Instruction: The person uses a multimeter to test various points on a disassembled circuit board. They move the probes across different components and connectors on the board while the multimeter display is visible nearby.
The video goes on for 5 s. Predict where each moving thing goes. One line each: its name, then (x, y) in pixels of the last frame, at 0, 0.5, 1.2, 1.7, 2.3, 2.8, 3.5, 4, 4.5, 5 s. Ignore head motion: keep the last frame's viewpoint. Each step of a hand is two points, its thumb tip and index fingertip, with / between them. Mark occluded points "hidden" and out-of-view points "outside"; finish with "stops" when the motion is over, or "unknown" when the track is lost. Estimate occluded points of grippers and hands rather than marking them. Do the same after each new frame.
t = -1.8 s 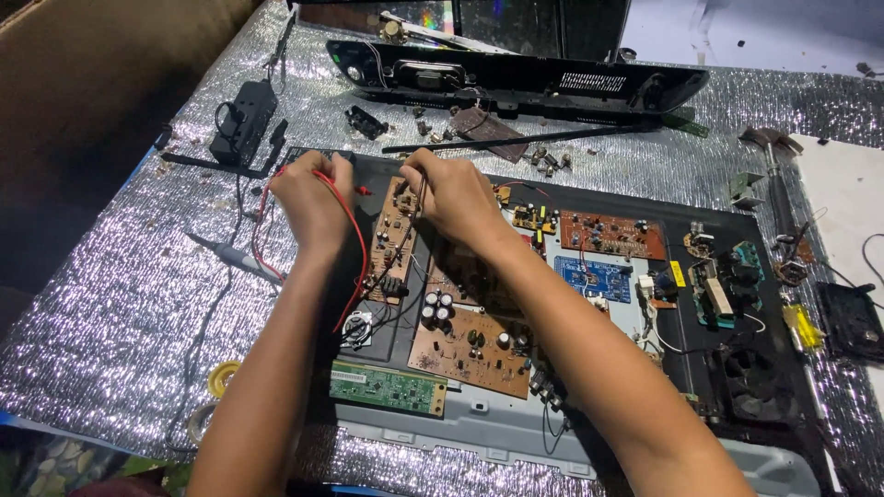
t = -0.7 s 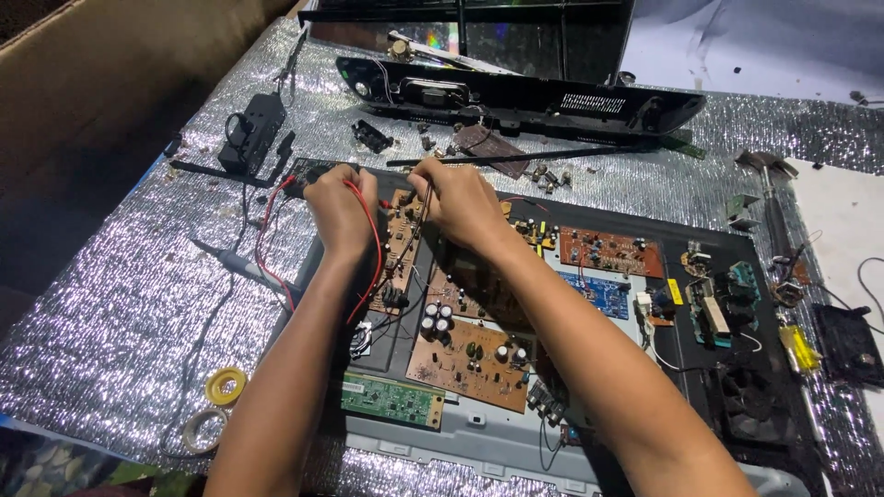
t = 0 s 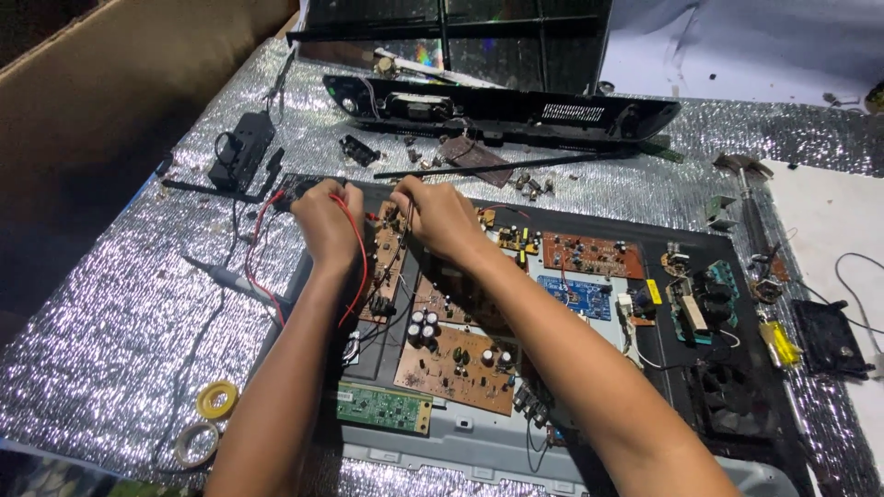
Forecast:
red multimeter probe: (359, 211) (355, 211) (356, 215) (356, 194) (377, 198) (384, 199) (376, 193) stops
black multimeter probe: (407, 207) (408, 209) (404, 208) (423, 189) (421, 192) (421, 192) (424, 188) (426, 188) (423, 186) (418, 184)
left hand: (350, 192)/(352, 209) (345, 196)/(349, 213) (347, 198)/(350, 214) (346, 183)/(350, 199) (364, 185)/(366, 199) (370, 187)/(372, 200) (367, 186)/(371, 198) (367, 185)/(370, 197) stops
right hand: (394, 200)/(399, 202) (391, 202)/(398, 203) (389, 200)/(396, 202) (413, 182)/(417, 186) (414, 188)/(417, 189) (413, 188)/(417, 190) (419, 183)/(422, 185) (417, 186)/(421, 187) (413, 184)/(418, 185) (409, 181)/(412, 182)

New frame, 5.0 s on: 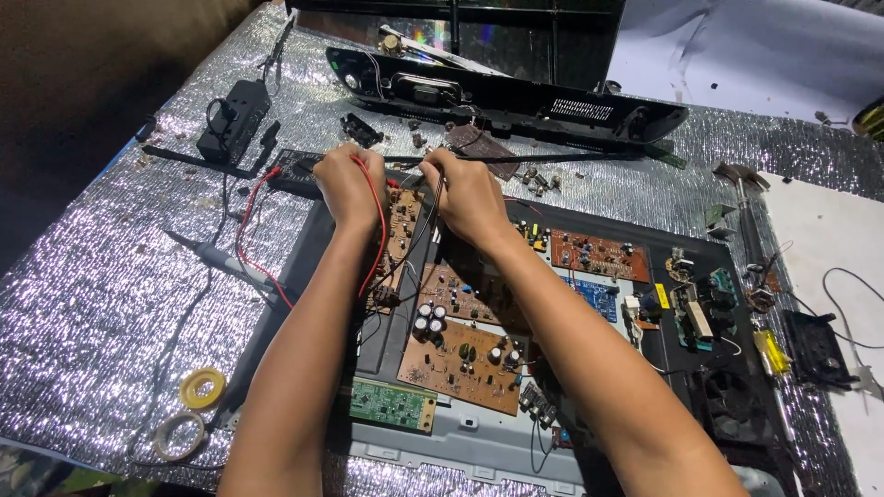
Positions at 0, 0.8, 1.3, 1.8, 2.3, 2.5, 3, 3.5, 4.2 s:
red multimeter probe: (380, 175) (378, 175) (378, 172) (376, 163) (379, 167) (380, 168) (381, 167) (362, 156) (381, 205)
black multimeter probe: (431, 171) (429, 170) (428, 172) (431, 171) (430, 171) (429, 173) (431, 172) (441, 179) (443, 190)
left hand: (365, 163)/(371, 176) (364, 163)/(368, 175) (359, 161)/(365, 170) (360, 155)/(367, 160) (367, 159)/(373, 162) (360, 157)/(368, 161) (360, 155)/(369, 163) (351, 150)/(360, 158) (403, 182)/(386, 202)
right hand: (422, 167)/(424, 169) (420, 168)/(421, 169) (420, 169)/(423, 170) (423, 169)/(425, 169) (423, 168)/(423, 170) (421, 170)/(423, 171) (423, 170)/(424, 172) (431, 175)/(434, 177) (437, 186)/(437, 186)

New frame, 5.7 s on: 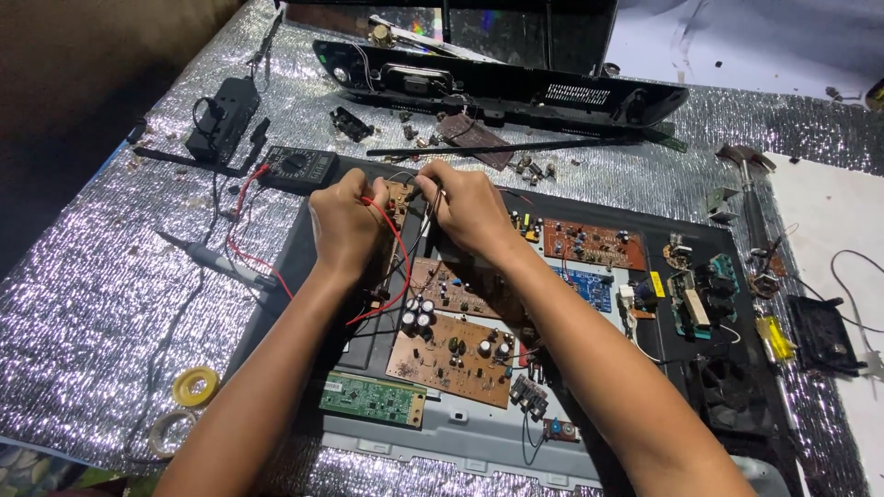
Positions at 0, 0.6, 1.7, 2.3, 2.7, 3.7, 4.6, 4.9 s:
left hand: (379, 183)/(366, 205) (398, 201)/(381, 194) (384, 205)/(379, 202) (387, 205)/(380, 201) (388, 204)/(380, 200) (385, 205)/(377, 203) (378, 211)/(372, 209) (378, 210)/(373, 210)

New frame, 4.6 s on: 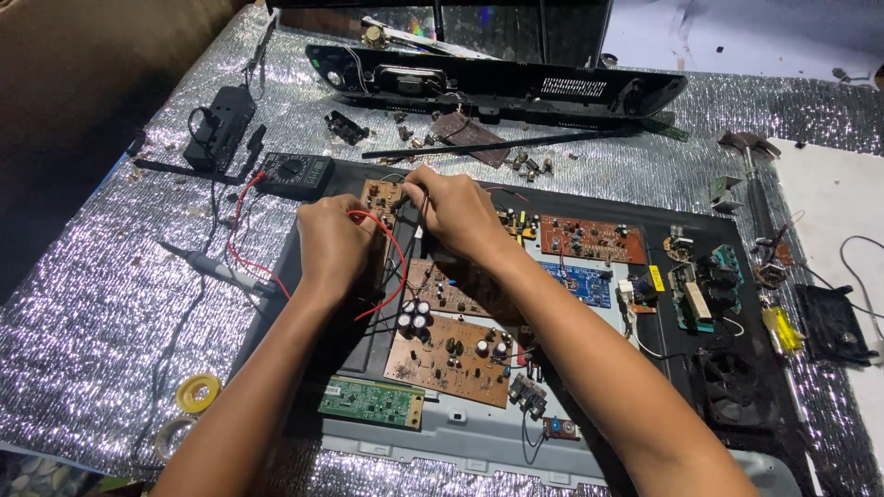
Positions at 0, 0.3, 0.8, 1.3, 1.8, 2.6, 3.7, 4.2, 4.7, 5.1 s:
red multimeter probe: (355, 215) (354, 216) (357, 216) (362, 238) (366, 304) (355, 279) (365, 254) (380, 245) (406, 215) (422, 217)
black multimeter probe: (413, 192) (412, 192) (413, 194) (429, 202) (518, 231) (555, 209) (483, 196) (483, 194) (473, 200) (466, 200)
left hand: (373, 214)/(367, 212) (373, 213)/(368, 213) (377, 216)/(369, 215) (395, 219)/(384, 217) (398, 264)/(392, 274) (395, 245)/(386, 251) (390, 228)/(378, 249) (410, 210)/(391, 241) (431, 186)/(411, 220) (433, 196)/(424, 221)
right hand: (406, 190)/(410, 190) (405, 189)/(410, 190) (407, 193)/(407, 192) (419, 195)/(416, 190) (504, 227)/(502, 214) (545, 206)/(542, 197) (471, 195)/(469, 188) (475, 196)/(473, 187) (466, 202)/(465, 197) (453, 196)/(452, 192)

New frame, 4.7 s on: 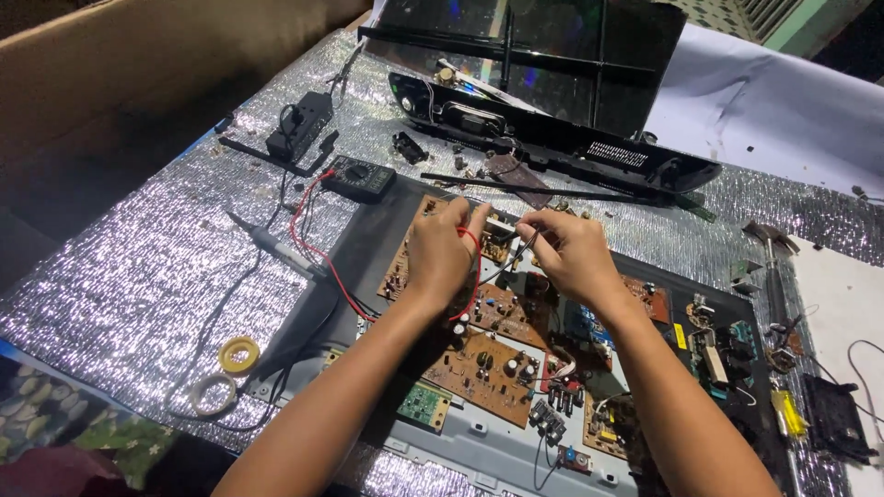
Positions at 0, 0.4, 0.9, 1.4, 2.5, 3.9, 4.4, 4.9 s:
red multimeter probe: (463, 231) (476, 235) stops
black multimeter probe: (526, 229) (518, 228) (508, 226) (505, 220) (504, 216) (508, 219) stops
left hand: (492, 209)/(466, 236) (490, 219)/(477, 239) (487, 221)/(473, 238) (484, 220)/(476, 234) (478, 219)/(476, 241) (482, 228)/(470, 244) stops
right hand: (520, 229)/(518, 225) (508, 222)/(506, 219) stops

